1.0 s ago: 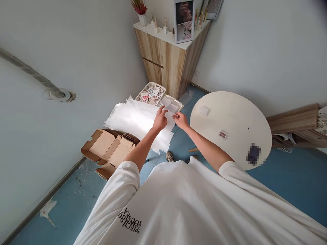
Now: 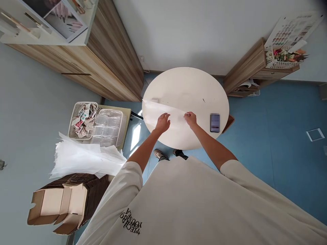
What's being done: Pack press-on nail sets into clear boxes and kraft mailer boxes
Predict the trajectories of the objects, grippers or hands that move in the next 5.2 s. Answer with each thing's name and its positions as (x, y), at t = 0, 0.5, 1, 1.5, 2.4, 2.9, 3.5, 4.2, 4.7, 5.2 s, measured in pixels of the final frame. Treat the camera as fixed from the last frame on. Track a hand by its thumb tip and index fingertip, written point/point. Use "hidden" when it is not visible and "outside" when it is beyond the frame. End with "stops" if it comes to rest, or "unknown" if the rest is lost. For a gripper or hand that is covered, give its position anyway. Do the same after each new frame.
white foam wrapping sheet: (165, 114) (180, 109) (179, 105) (188, 102) (184, 105) (179, 107) stops
clear box of press-on nails: (181, 119) (181, 119) (181, 119) (181, 119) (174, 114) (180, 118) (179, 118) (180, 118) hidden hidden
left hand: (168, 121)/(170, 115) (177, 121)/(178, 116) (176, 123)/(177, 119) (176, 123)/(177, 118) (174, 120)/(171, 112) (178, 122)/(178, 114) (177, 122)/(177, 114) (177, 124)/(176, 120) (175, 117)/(175, 117) (177, 123)/(180, 117)
right hand: (185, 115)/(185, 115) (196, 116)/(197, 115) (190, 121)/(186, 116) (191, 123)/(191, 117) (186, 126)/(186, 120) (188, 131)/(184, 127) (189, 129)/(186, 129) (188, 121)/(186, 121) (184, 123)/(180, 121) (184, 121)/(179, 119)

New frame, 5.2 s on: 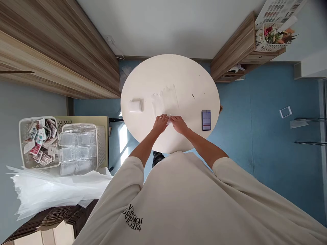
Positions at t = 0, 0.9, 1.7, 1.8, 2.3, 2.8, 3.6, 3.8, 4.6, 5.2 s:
white foam wrapping sheet: (166, 105) (167, 112) (168, 118) (168, 118) (169, 117) (168, 116) (166, 115) (164, 117) (165, 117) (168, 116)
left hand: (167, 126)/(170, 119) (165, 125)/(168, 122) (165, 127)/(166, 120) (166, 129)/(168, 121) (167, 131)/(168, 121) (169, 133)/(173, 125) (167, 130)/(170, 117) (158, 129)/(157, 121) unknown
right hand: (175, 124)/(168, 121) (173, 125)/(170, 123) (172, 124)/(171, 122) (172, 124)/(172, 121) (179, 124)/(180, 121) (178, 126)/(179, 126) (172, 128)/(171, 126) (172, 126)/(170, 126) (169, 127)/(170, 125) (173, 128)/(169, 126)

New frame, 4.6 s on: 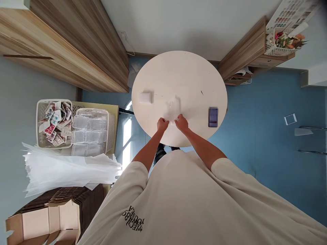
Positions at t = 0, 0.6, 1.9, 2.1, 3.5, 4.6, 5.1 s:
white foam wrapping sheet: (173, 111) (176, 110) (176, 112) (176, 112) (176, 114) (170, 106) (161, 97)
right hand: (176, 121)/(177, 119) (180, 121)/(176, 119) (181, 125)/(175, 122) (180, 124)/(175, 121) (177, 116)/(178, 111) (171, 110)/(174, 107) (162, 101)/(165, 100)

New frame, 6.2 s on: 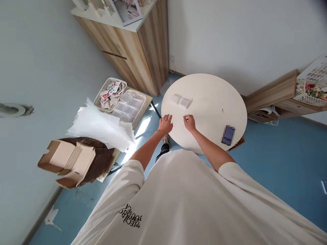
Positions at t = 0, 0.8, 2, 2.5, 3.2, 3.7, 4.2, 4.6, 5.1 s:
kraft cardboard mailer box: (67, 162) (67, 162) (70, 159) (58, 164) (69, 137) (154, 119) (202, 118) (201, 118) (195, 120)
left hand: (171, 123)/(172, 116) (111, 158)/(114, 150) (81, 179)/(85, 173) (60, 188)/(64, 174) (70, 168)/(72, 155) (150, 141)/(154, 133) (192, 134)/(196, 129) (189, 128)/(191, 126) (182, 131)/(185, 127)
right hand: (185, 118)/(183, 118) (121, 146)/(119, 148) (91, 166)/(90, 166) (78, 162)/(71, 161) (90, 145)/(82, 138) (166, 133)/(162, 123) (204, 135)/(203, 124) (199, 133)/(200, 124) (189, 134)/(192, 131)

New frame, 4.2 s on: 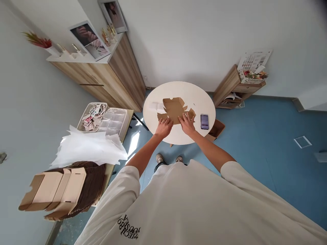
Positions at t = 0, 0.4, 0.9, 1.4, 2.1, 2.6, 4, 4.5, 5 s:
kraft cardboard mailer box: (175, 112) (175, 111) (173, 115) (175, 116) (175, 114) (174, 114) (175, 116) stops
left hand: (171, 126)/(174, 122) (170, 124)/(172, 122) (166, 130)/(169, 126) (167, 133)/(169, 125) (169, 127)/(169, 125) (169, 127)/(169, 123) (169, 128)/(170, 120) (168, 130)/(169, 121) (164, 131)/(166, 123)
right hand: (182, 125)/(179, 116) (180, 125)/(178, 119) (173, 130)/(176, 128) (177, 135)/(179, 127) (180, 127)/(180, 126) unknown

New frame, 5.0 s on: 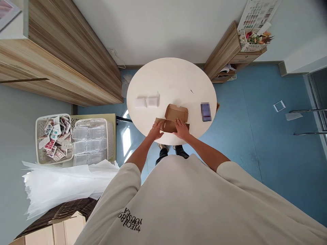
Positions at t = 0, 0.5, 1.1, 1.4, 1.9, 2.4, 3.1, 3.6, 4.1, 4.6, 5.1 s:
left hand: (163, 133)/(162, 122) (163, 128)/(162, 122) (166, 131)/(167, 122) (167, 126)/(165, 124) (164, 127)/(164, 128) (168, 133)/(172, 120) stops
right hand: (173, 133)/(174, 121) (173, 134)/(174, 121) (173, 134)/(175, 120) (173, 134)/(175, 120) (173, 133)/(174, 120) (173, 131)/(172, 120) (184, 126)/(184, 117) (181, 126)/(181, 117) (179, 125)/(181, 127) (180, 125)/(180, 127) (174, 117)/(173, 115)

